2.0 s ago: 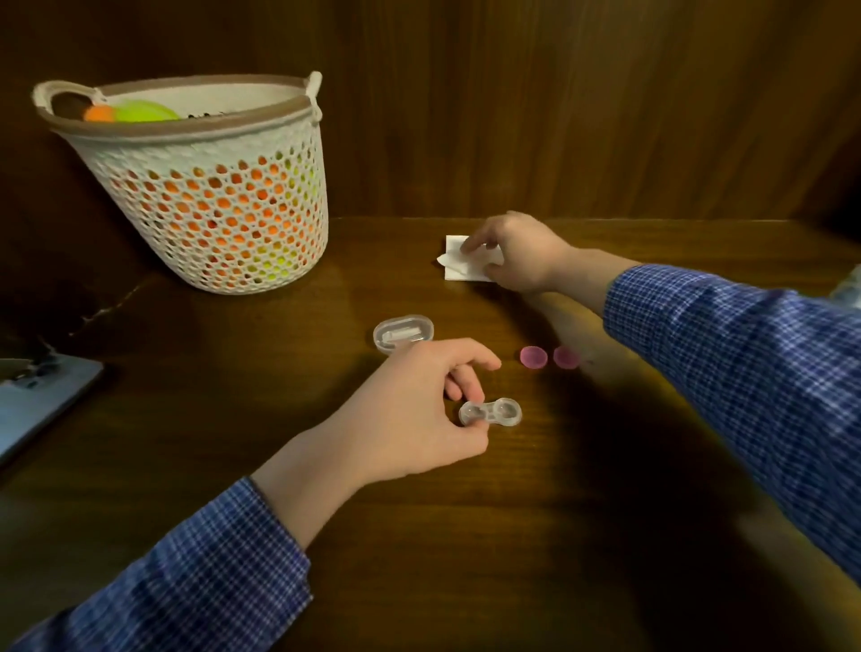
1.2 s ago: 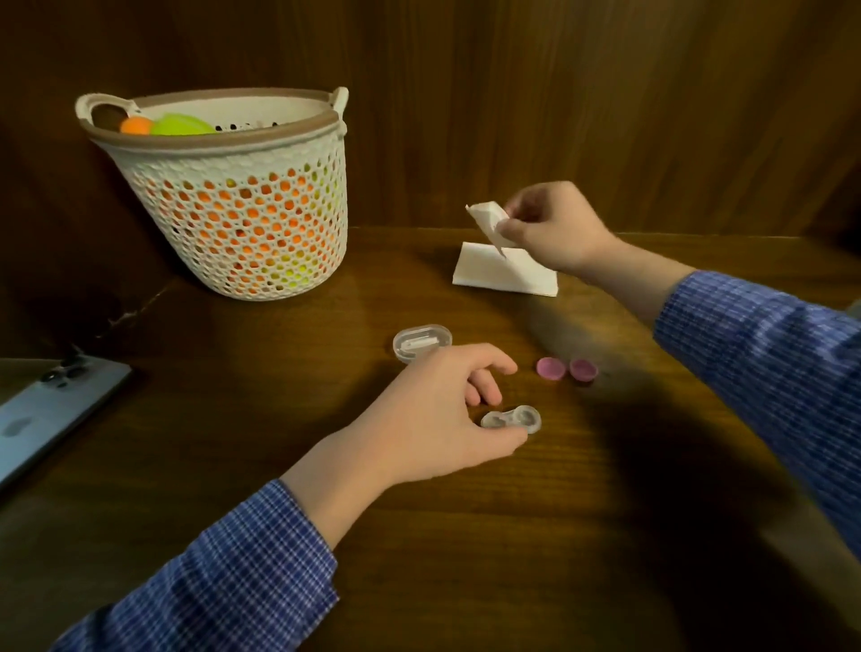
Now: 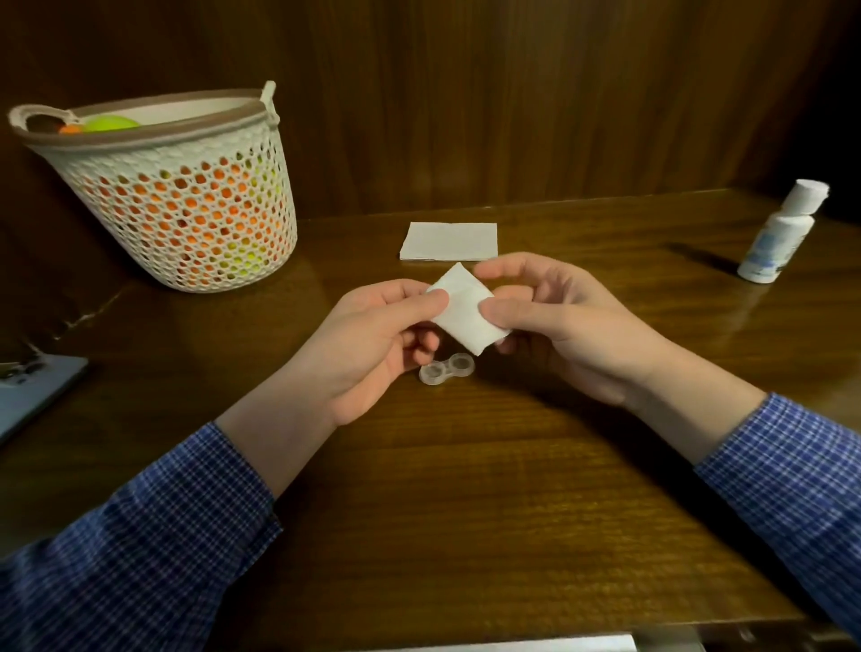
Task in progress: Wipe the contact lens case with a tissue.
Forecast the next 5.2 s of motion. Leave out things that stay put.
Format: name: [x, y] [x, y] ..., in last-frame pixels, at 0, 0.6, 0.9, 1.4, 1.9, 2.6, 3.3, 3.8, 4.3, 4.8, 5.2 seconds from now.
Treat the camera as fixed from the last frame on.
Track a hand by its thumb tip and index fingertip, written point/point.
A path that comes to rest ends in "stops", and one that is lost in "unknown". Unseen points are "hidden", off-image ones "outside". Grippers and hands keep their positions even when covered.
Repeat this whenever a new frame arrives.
folded white tissue: [465, 308] [470, 305] [497, 295] [470, 359] [496, 288] [501, 315] [509, 331] [503, 297] [515, 284] [503, 298] [505, 299]
clear double-well contact lens case: [447, 368] [447, 368] [447, 368] [442, 371] [452, 314] [450, 310] [459, 318] [460, 312] [471, 317] [458, 332] [467, 335]
left hand: [441, 302]/[454, 302] [461, 326]/[448, 275] [462, 366]/[456, 320] [451, 380]/[462, 361] [464, 332]/[465, 318] [457, 315]/[483, 317] [460, 334]/[479, 314] [459, 327]/[468, 284] [452, 335]/[467, 287] [449, 314]/[474, 317] [455, 324]/[461, 293]
right hand: [486, 312]/[468, 278] [475, 327]/[480, 278] [487, 305]/[483, 280] [470, 381]/[455, 370] [474, 328]/[463, 311] [479, 326]/[462, 309] [472, 340]/[465, 339] [473, 317]/[461, 330] [480, 304]/[480, 312] [468, 314]/[467, 314] [472, 314]/[467, 326]

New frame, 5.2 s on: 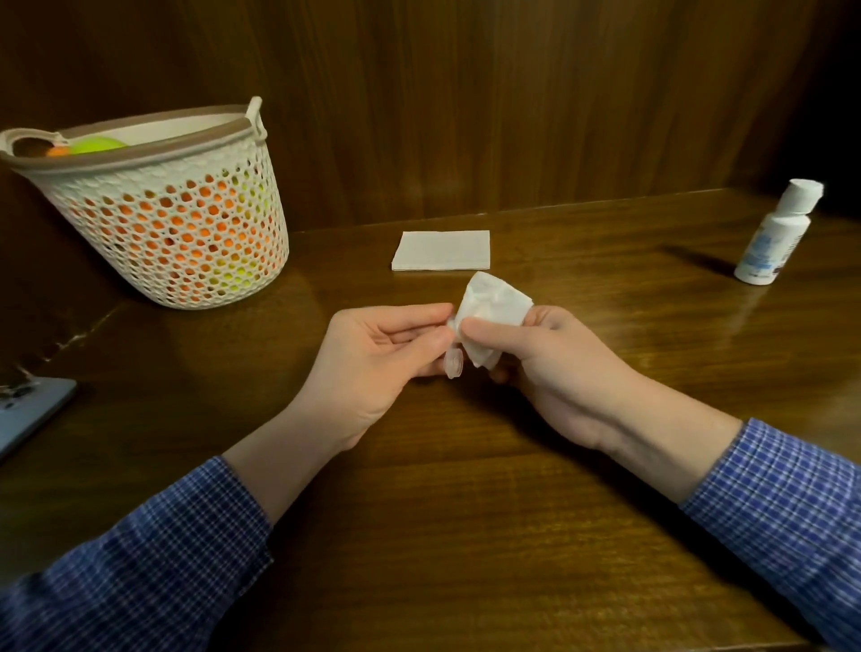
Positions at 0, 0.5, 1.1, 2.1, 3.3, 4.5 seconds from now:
folded white tissue: [492, 311] [514, 273] [488, 375] [489, 324] [484, 332] [480, 340]
clear double-well contact lens case: [455, 348] [436, 331] [439, 373] [450, 325] [441, 338] [443, 361]
left hand: [442, 338]/[448, 305] [438, 312]/[450, 303] [446, 356]/[468, 365] [437, 327]/[452, 302] [433, 327]/[464, 336] [447, 340]/[478, 352]
right hand: [460, 326]/[455, 339] [487, 296]/[483, 293] [467, 376]/[444, 376] [458, 352]/[464, 343] [451, 367]/[452, 359] [461, 362]/[454, 367]

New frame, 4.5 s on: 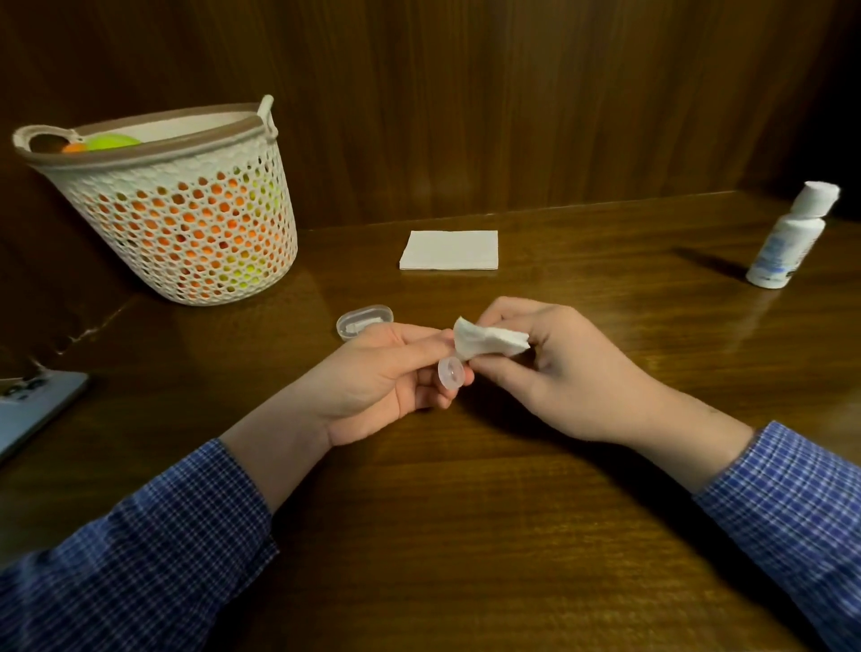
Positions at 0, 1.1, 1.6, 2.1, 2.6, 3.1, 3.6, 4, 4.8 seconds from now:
folded white tissue: [488, 340] [497, 345] [498, 312] [515, 290] [492, 351] [504, 323] [501, 338] [497, 364] [494, 333]
clear double-well contact lens case: [451, 360] [459, 322] [452, 304] [440, 293] [454, 313] [456, 319] [451, 330] [447, 352] [446, 361]
left hand: [456, 339]/[486, 352] [458, 317]/[481, 343] [451, 329]/[468, 311] [443, 308]/[466, 313] [453, 318]/[480, 329] [457, 327]/[488, 336] [456, 320]/[480, 337] [459, 344]/[455, 367] [453, 368]/[465, 347]
right hand: [469, 361]/[462, 367] [469, 343]/[450, 333] [464, 339]/[456, 341] [486, 307]/[469, 296] [472, 344]/[442, 328] [465, 349]/[462, 347] [489, 324]/[468, 311] [471, 364]/[456, 352] [467, 368]/[473, 356]

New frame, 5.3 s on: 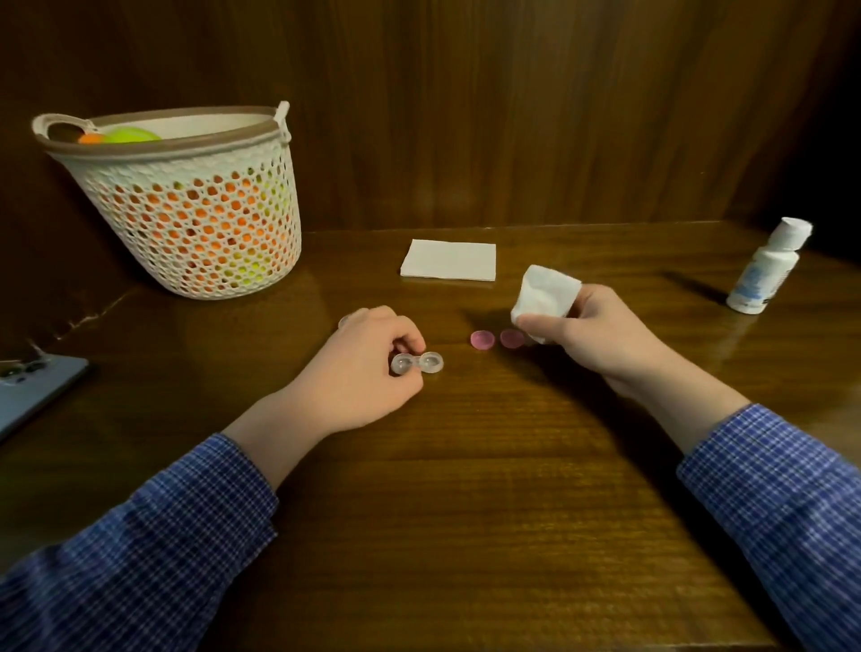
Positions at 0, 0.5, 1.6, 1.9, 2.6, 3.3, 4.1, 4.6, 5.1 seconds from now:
folded white tissue: [545, 296] [522, 312] [513, 326] [519, 318] [517, 303] [513, 304] [514, 305] [506, 305] [507, 299]
pink lens case cap: [513, 339] [513, 339] [475, 357] [478, 347] [477, 332] [481, 340] [481, 345] [480, 350] [473, 324]
left hand: [419, 369]/[430, 347] [481, 392]/[472, 353] [488, 370]/[497, 341] [488, 367]/[499, 321] [475, 347]/[483, 316] [479, 330]/[501, 347] [475, 328]/[495, 355] [471, 343]/[492, 357] [475, 336]/[497, 323]
right hand: [512, 312]/[526, 296] [497, 334]/[496, 327] [486, 356]/[481, 343] [487, 343]/[487, 336] [483, 321]/[499, 332] [485, 324]/[498, 342] [483, 325]/[493, 345] [476, 326]/[483, 317] [482, 327]/[474, 328]

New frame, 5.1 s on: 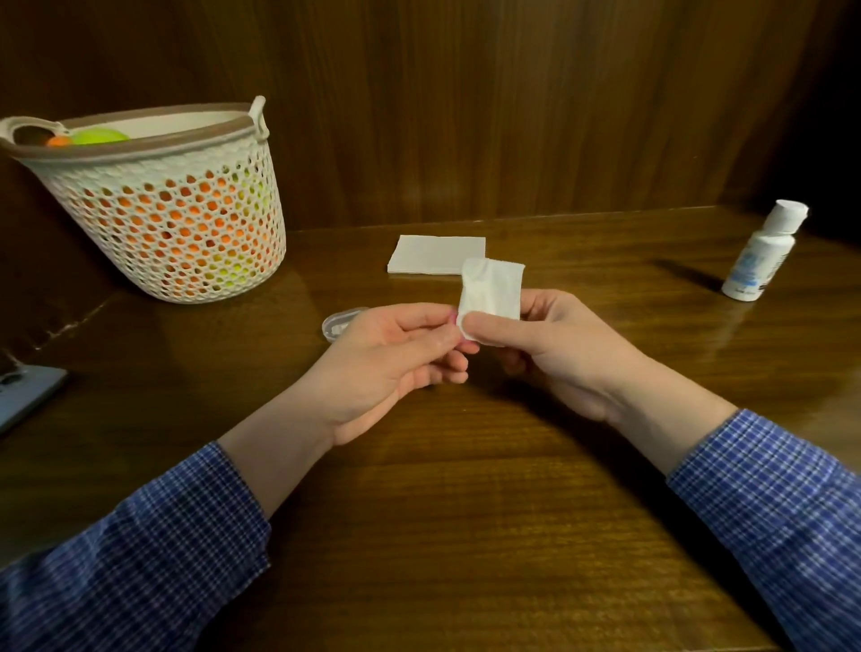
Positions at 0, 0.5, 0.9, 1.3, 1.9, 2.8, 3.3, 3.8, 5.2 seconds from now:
folded white tissue: [490, 294] [480, 314] [486, 315] [516, 281] [522, 283] [497, 297] [474, 316] [456, 329] [465, 324]
pink lens case cap: [456, 321] [467, 350] [466, 339] [471, 351] [386, 369] [370, 388] hidden hidden hidden
pink lens case cap: hidden hidden hidden hidden [468, 338] [451, 362] [440, 385] [432, 371] [451, 373]
left hand: [456, 334]/[480, 320] [464, 360]/[485, 352] [466, 359]/[474, 320] [478, 363]/[483, 345] [395, 386]/[405, 344] [397, 394]/[379, 372] [461, 385]/[434, 347] [445, 389]/[428, 328] [444, 361]/[464, 368]
right hand: [463, 325]/[457, 326] [464, 359]/[453, 346] [463, 349]/[448, 349] [495, 317]/[495, 311] [498, 307]/[495, 303] [476, 310]/[478, 310] [457, 338]/[452, 334] [446, 361]/[439, 348] [442, 348]/[458, 353]

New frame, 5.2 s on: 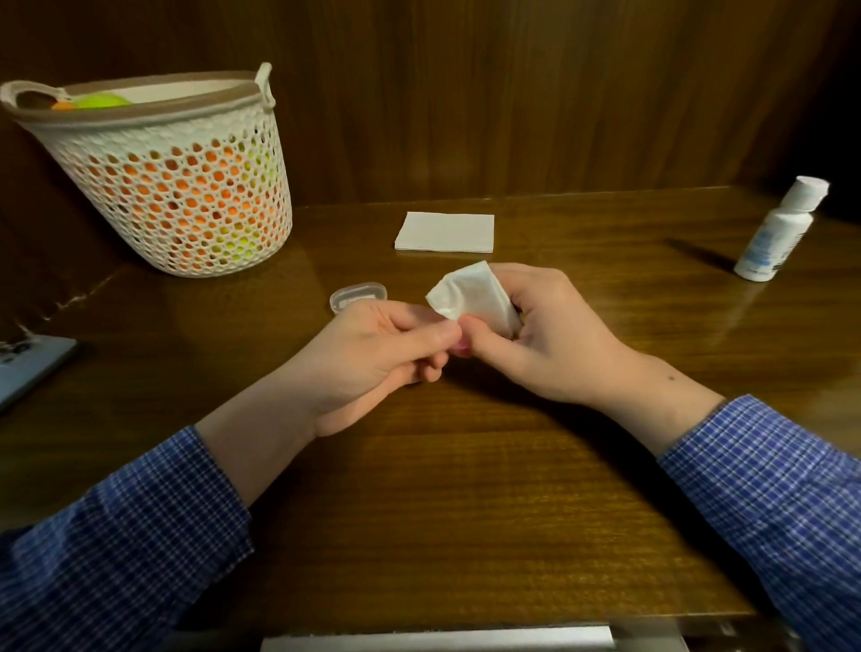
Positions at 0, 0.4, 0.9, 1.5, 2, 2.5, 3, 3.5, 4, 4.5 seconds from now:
folded white tissue: [475, 297] [480, 299] [482, 281] [478, 291] [488, 271] [481, 279] [483, 276] [478, 281] [476, 289] [505, 252]
pink lens case cap: [460, 345] [457, 341] [449, 311] [458, 334] [459, 304] [450, 305] [455, 313] [448, 310] [451, 309] [458, 321]
left hand: [455, 333]/[474, 341] [453, 327]/[476, 339] [455, 332]/[464, 305] [445, 329]/[468, 313] [445, 302]/[462, 299] [451, 321]/[454, 296] [440, 300]/[464, 305] [451, 328]/[452, 289] [445, 326]/[459, 305] [453, 320]/[459, 281]
right hand: [452, 321]/[468, 326] [452, 319]/[463, 328] [450, 305]/[460, 319] [453, 311]/[457, 312] [462, 290]/[473, 315] [450, 300]/[456, 313] [462, 295]/[466, 314] [445, 300]/[457, 334] [453, 324]/[451, 340] [484, 278]/[492, 280]

